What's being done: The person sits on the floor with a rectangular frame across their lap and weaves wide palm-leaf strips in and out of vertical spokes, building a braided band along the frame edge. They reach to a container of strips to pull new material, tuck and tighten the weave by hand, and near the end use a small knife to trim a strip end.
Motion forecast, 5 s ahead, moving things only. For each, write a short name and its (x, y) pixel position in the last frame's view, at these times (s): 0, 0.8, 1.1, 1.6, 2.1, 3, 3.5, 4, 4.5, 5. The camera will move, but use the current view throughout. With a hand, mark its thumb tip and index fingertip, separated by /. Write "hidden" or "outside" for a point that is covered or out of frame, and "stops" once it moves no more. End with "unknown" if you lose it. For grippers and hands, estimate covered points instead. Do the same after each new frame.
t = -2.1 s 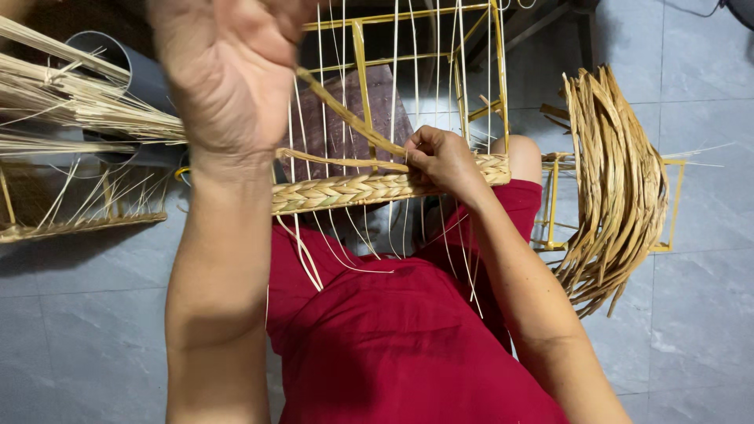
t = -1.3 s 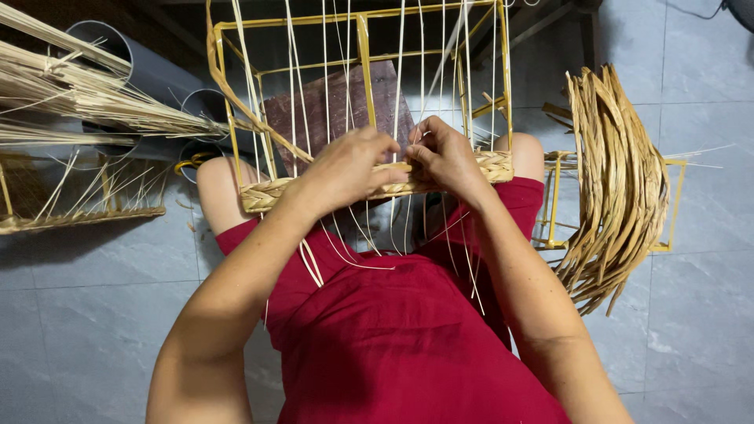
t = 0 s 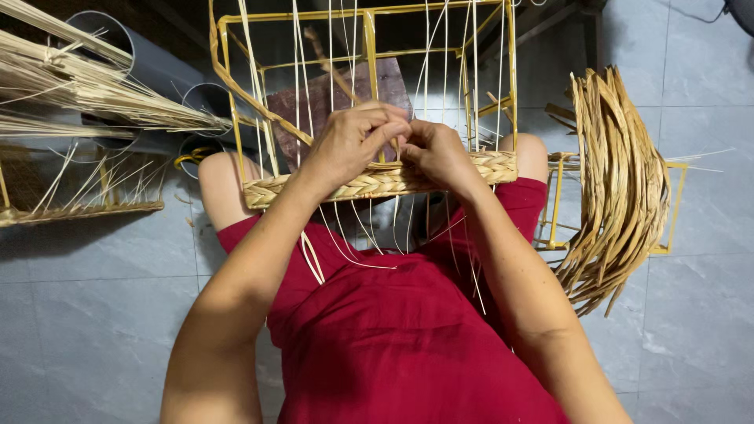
long dried leaf weaving strip: (253, 104) (296, 178) (273, 175) (309, 141) (341, 65) (345, 47) (352, 118) (311, 125) (260, 183) (259, 174)
short dried leaf weaving strip: (342, 82) (330, 172) (318, 170) (297, 166) (271, 160) hidden hidden hidden hidden hidden
left hand: (400, 131)/(396, 128) (276, 168)/(268, 165) (363, 191)/(360, 166) (280, 131)/(298, 136) (383, 133)/(388, 128) (388, 111)/(383, 115) (328, 144)/(336, 141) (282, 180)/(292, 167) (270, 192)/(272, 187) (354, 160)/(350, 157)
right hand: (401, 145)/(398, 141) (398, 144)/(401, 139) (429, 111)/(428, 120) (389, 167)/(383, 157) (399, 142)/(407, 131) (390, 146)/(389, 154) (401, 143)/(396, 136) (471, 125)/(466, 119) (442, 131)/(433, 126) (388, 161)/(378, 147)

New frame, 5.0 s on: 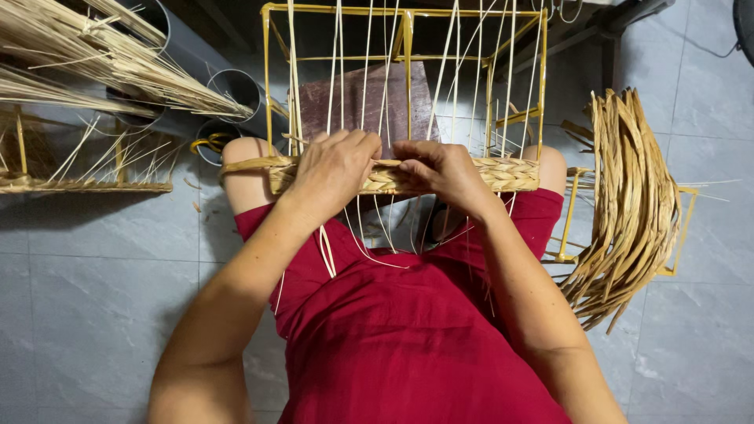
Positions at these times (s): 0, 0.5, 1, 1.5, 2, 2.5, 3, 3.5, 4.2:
yellow wire basket frame with spokes and braided band: (406, 100) (406, 99) (407, 100) (408, 100) (406, 100) (406, 99) (400, 103) (386, 105) (398, 104)
long dried leaf weaving strip: (277, 163) (269, 169) (269, 169) (269, 169) (251, 175) (237, 172) (283, 180) (279, 191) (266, 200)
short dried leaf weaving strip: hidden hidden (422, 87) (339, 125) (347, 160) (334, 158) stops
left hand: (372, 157)/(369, 154) (398, 141)/(377, 132) (396, 128)/(394, 137) (377, 148)/(370, 122) (338, 164)/(333, 153) (313, 184)/(311, 179) (276, 195)/(279, 187) (230, 181)/(236, 181) (413, 187)/(425, 165)
right hand: (405, 162)/(396, 147) (396, 146)/(402, 142) (409, 145)/(406, 140) (399, 150)/(396, 146) (393, 148)/(400, 144) (424, 126)/(426, 101) (580, 176)/(583, 167) (583, 201)/(597, 201) (583, 215)/(587, 210)

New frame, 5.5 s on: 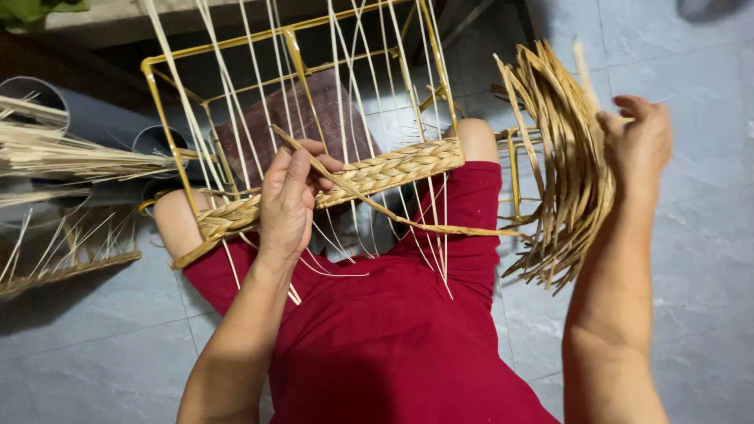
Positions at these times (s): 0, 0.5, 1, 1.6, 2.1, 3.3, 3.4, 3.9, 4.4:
yellow wire basket frame with spokes and braided band: (309, 118) (319, 115) (324, 108) (325, 111) (325, 111) (322, 112) (320, 110) (332, 107) (330, 108)
long tapered dried leaf strip: (395, 217) (228, 234) (221, 233) (214, 233) (210, 216) (183, 199) (179, 183) (233, 127) (213, 124)
left hand: (302, 152)/(321, 145) outside unknown
right hand: (601, 117)/(616, 103) (447, 136)/(445, 126) (352, 147)/(348, 138) (359, 159)/(362, 159) (358, 172)/(362, 164) (328, 168)/(334, 169) (327, 164)/(337, 162) (334, 155)/(337, 149) (332, 151)/(333, 151)

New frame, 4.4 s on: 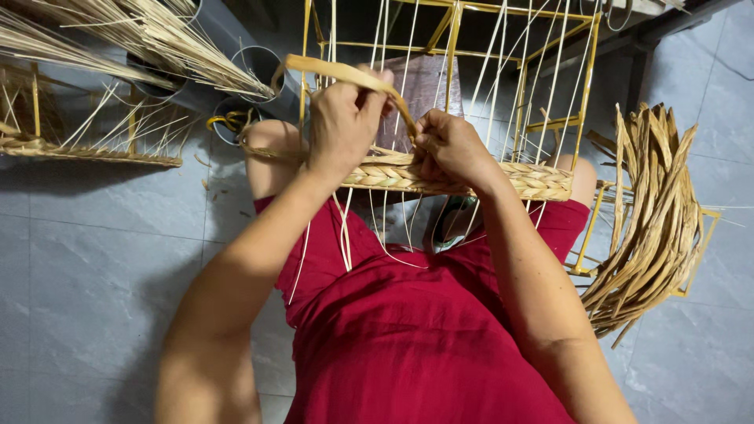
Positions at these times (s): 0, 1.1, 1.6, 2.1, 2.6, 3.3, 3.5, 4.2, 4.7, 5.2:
yellow wire basket frame with spokes and braided band: (445, 97) (444, 97) (446, 97) (442, 97) (443, 95) (445, 97) (446, 96) (442, 90) (428, 96) (424, 98)
long tapered dried leaf strip: (324, 67) (238, 145) (270, 170) (263, 111) (319, 55) (297, 129) (260, 110) (238, 167) (250, 182) (250, 182)
left hand: (374, 68)/(376, 89) (337, 159)/(327, 167) (378, 167)/(374, 152) (380, 148)/(373, 131) (391, 85)/(384, 103) (297, 34)/(315, 7) (371, 128)/(360, 82) (355, 149)/(353, 140) (445, 149)/(432, 150) (437, 148)/(426, 142)
right hand: (417, 137)/(417, 138) (407, 139)/(413, 140) (423, 129)/(423, 122) (385, 147)/(393, 145) (399, 139)/(407, 133) (391, 143)/(393, 143) (392, 145)/(394, 149) (475, 116)/(471, 116) (459, 151)/(466, 153) (457, 150)/(461, 151)

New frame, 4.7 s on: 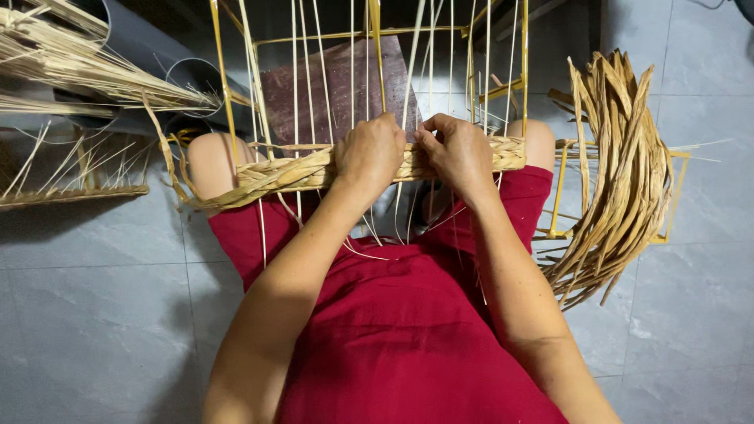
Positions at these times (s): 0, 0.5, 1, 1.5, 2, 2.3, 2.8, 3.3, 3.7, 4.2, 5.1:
yellow wire basket frame with spokes and braided band: (377, 80) (373, 83) (367, 87) (366, 89) (361, 90) (353, 94) (351, 94) (346, 93) (361, 90) (382, 76) (393, 82)
left hand: (404, 132)/(392, 135) (396, 132)/(384, 128) (416, 133)/(405, 125) (430, 132)/(416, 138) (428, 122)/(417, 125) (436, 127)/(422, 135) (462, 126)/(464, 101) (460, 140)/(462, 110) (465, 218)/(477, 178) (386, 185)/(383, 179) (334, 165)/(328, 150)
right hand: (418, 132)/(426, 132) (416, 131)/(421, 131) (422, 126)/(428, 122) (469, 116)/(469, 115) (490, 109)/(487, 111) (469, 124)/(479, 125) (491, 131)/(495, 128) (518, 119)/(510, 121) (515, 119)/(514, 121) (497, 118)/(494, 116) (359, 121)/(354, 109)

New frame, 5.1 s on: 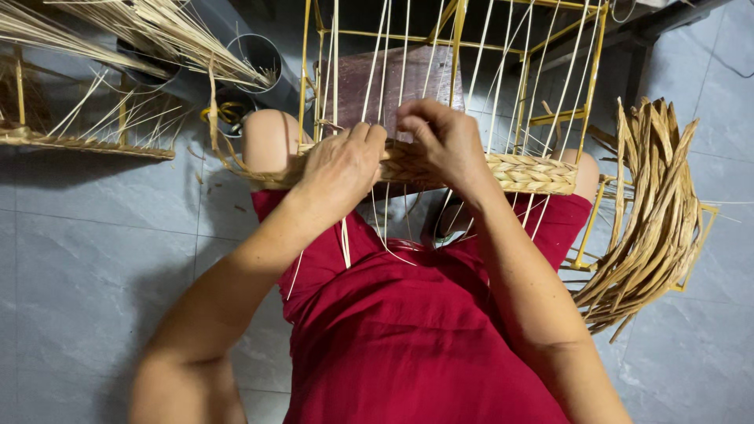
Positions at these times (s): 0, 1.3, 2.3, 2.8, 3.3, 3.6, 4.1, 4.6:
long tapered dried leaf strip: (253, 177) (313, 44) (252, 125) (254, 155) (197, 103) (308, 48) (327, 15) (189, 133)
left hand: (375, 162)/(373, 146) (382, 105)/(394, 115) (349, 149)/(344, 129) (356, 148)/(366, 142) (339, 103)/(324, 100) (371, 107)/(377, 124) outside/(302, 28) (359, 122)/(345, 82)
right hand: (408, 124)/(404, 112) (395, 128)/(399, 124) (385, 130)/(389, 128) (400, 108)/(402, 103) (369, 133)/(373, 135) (379, 130)/(389, 122) (378, 122)/(382, 124) (372, 137)/(360, 129)

